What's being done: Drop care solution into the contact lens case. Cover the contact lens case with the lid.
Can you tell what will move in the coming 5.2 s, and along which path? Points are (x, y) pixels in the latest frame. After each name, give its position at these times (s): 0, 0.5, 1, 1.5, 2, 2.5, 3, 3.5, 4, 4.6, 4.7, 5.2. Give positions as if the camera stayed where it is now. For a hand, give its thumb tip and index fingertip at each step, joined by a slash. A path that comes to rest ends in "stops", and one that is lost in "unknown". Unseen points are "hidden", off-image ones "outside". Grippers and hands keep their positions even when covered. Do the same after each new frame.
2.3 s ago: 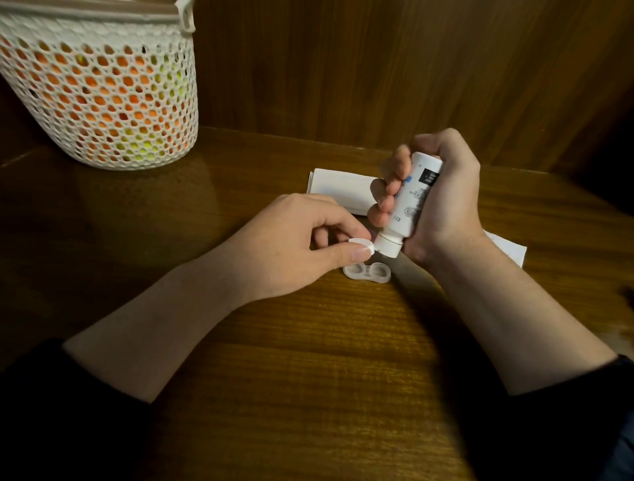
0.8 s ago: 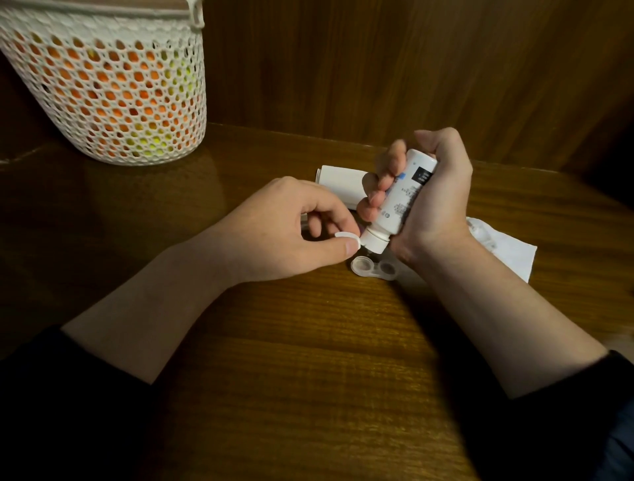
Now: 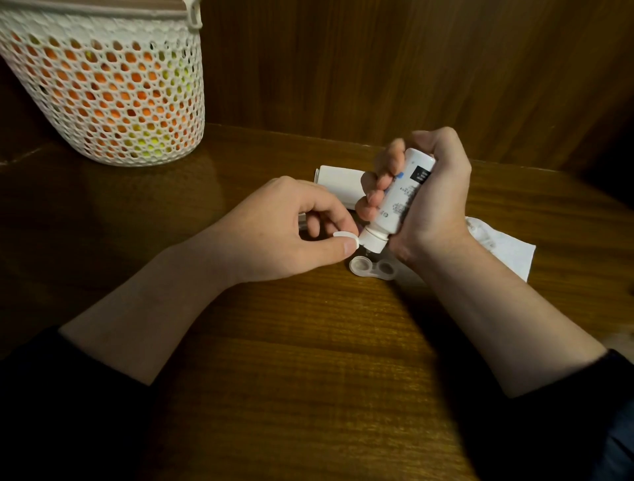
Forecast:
small white solution bottle: (399, 197) (402, 194) (392, 175) (359, 165) (371, 166) (369, 171) (367, 174) (360, 146) (457, 168) (461, 175) stops
left hand: (347, 246)/(353, 239) (347, 239)/(355, 234) (333, 187)/(345, 203) (293, 140)/(311, 151) (297, 149)/(312, 133) (323, 159)/(330, 150) (320, 169)/(329, 159) (305, 138)/(310, 102) (353, 205)/(338, 212) (357, 193)/(345, 240) (356, 198)/(347, 232) (348, 204)/(343, 221)
right hand: (404, 139)/(397, 173) (409, 134)/(398, 168) (418, 118)/(384, 133) (362, 127)/(348, 164) (384, 133)/(366, 165) (372, 141)/(362, 181) (374, 141)/(370, 185) (342, 149)/(332, 145) (440, 157)/(466, 147) (440, 156)/(507, 129) (461, 125)/(510, 91) (367, 229)/(363, 203)

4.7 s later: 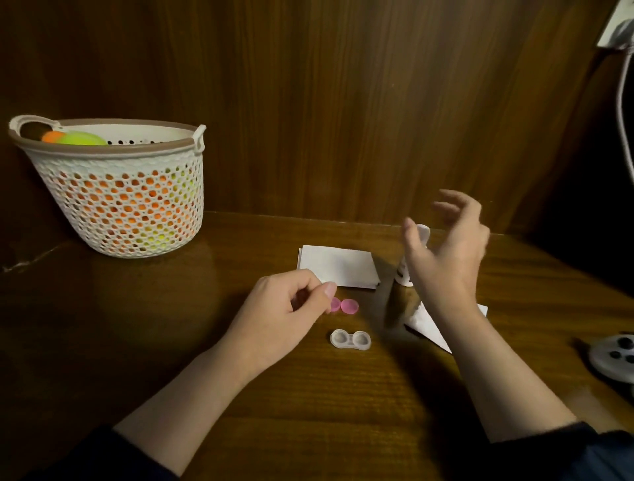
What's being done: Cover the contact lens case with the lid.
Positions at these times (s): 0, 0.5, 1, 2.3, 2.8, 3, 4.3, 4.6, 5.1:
round pink lens case lid: (349, 306) (350, 299) (351, 292) (366, 328) (362, 338) stops
left hand: (330, 285)/(325, 312) (325, 288)/(322, 302) (325, 286)/(325, 303) (352, 339)/(347, 304) (352, 344)/(348, 302) stops
right hand: (407, 220)/(437, 196) (341, 309)/(339, 281) (346, 292)/(347, 274) (365, 340)/(361, 310) (363, 349)/(354, 316) (363, 349)/(353, 317) (359, 356)/(348, 321) (364, 352)/(346, 316) (368, 349)/(350, 312)

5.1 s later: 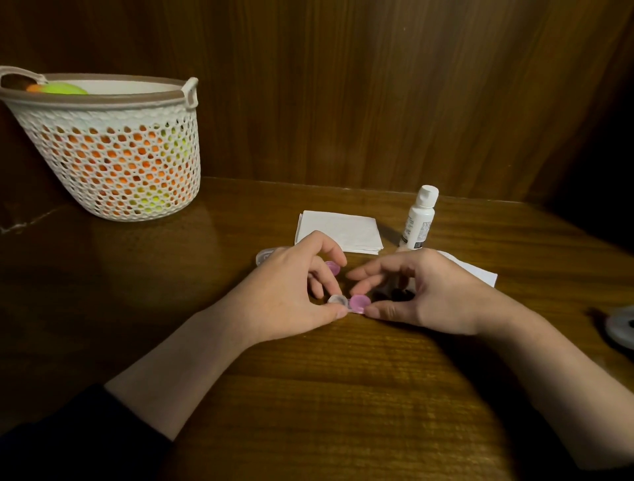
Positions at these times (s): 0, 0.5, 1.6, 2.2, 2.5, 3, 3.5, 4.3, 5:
round pink lens case lid: (332, 268) (332, 268) (332, 268) (332, 268) (332, 268) (332, 268) (332, 268) (332, 268) (340, 238)
left hand: (351, 308)/(348, 262) (349, 308)/(347, 262) (351, 308)/(347, 259) (351, 307)/(345, 258) (351, 307)/(345, 259) (350, 307)/(345, 258) (349, 307)/(343, 261) (354, 309)/(343, 250) (302, 245)/(316, 233)
right hand: (365, 313)/(348, 275) (363, 311)/(346, 277) (358, 312)/(353, 286) (360, 315)/(349, 294) (357, 313)/(354, 298) (362, 313)/(353, 295) (358, 311)/(358, 299) (363, 269)/(352, 252) (341, 248)/(336, 227)

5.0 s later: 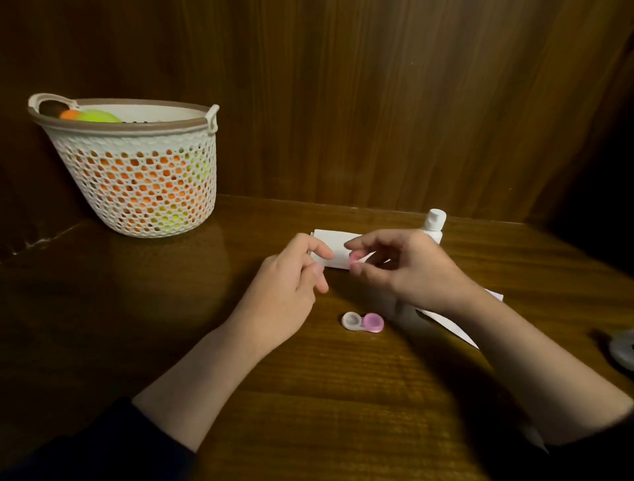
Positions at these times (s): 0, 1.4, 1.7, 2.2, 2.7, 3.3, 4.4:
round pink lens case lid: (355, 260) (353, 318) stops
left hand: (317, 265)/(332, 254) (332, 280)/(333, 258) (332, 282)/(334, 257) (332, 284)/(334, 259) (356, 307)/(356, 294) (362, 323)/(365, 307) (371, 334)/(355, 316)
right hand: (354, 268)/(349, 248) (351, 327)/(343, 296) (352, 329)/(344, 309) (352, 329)/(338, 314) (371, 340)/(364, 304) (369, 331)/(368, 317) (372, 331)/(371, 306)

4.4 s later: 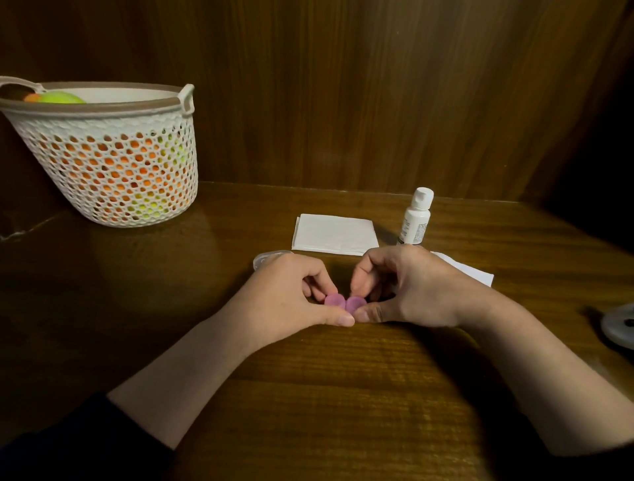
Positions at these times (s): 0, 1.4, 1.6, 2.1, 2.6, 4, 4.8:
left hand: (353, 318)/(338, 300) (355, 312)/(340, 299) (354, 317)/(341, 297) (344, 306)/(350, 295) (341, 308)/(351, 289) (356, 316)/(340, 294) (345, 311)/(346, 300)

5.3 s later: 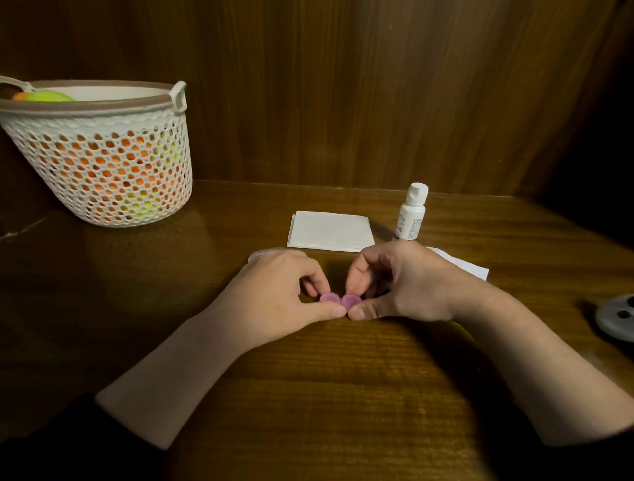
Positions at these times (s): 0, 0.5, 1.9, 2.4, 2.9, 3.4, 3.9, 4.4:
round pink lens case lid: (351, 301) (351, 301) (344, 300) (344, 300) (344, 300) (344, 300) (344, 300) (348, 256)
round pink lens case lid: (330, 300) (330, 299) (322, 300) (322, 300) (322, 300) (322, 300) (322, 300) (328, 256)
white two-well contact lens case: (341, 304) (340, 304) (333, 303) (333, 303) (333, 303) (333, 303) (333, 303) (338, 259)
clear plastic hinged box: (263, 256) (263, 256) (269, 262) (316, 259) (320, 262) (333, 269) (312, 252) (314, 266)
left hand: (347, 308)/(330, 299) (348, 309)/(330, 292) (283, 269)/(285, 232) (324, 268)/(326, 241) (321, 268)/(324, 243) (329, 280)/(323, 232) (311, 261)/(293, 208) (310, 282)/(296, 221)
right hand: (350, 312)/(348, 289) (350, 311)/(348, 288) (341, 309)/(340, 293) (335, 263)/(324, 244) (333, 276)/(319, 254) (344, 241)/(334, 237) (351, 255)/(351, 246) (343, 263)/(342, 251)

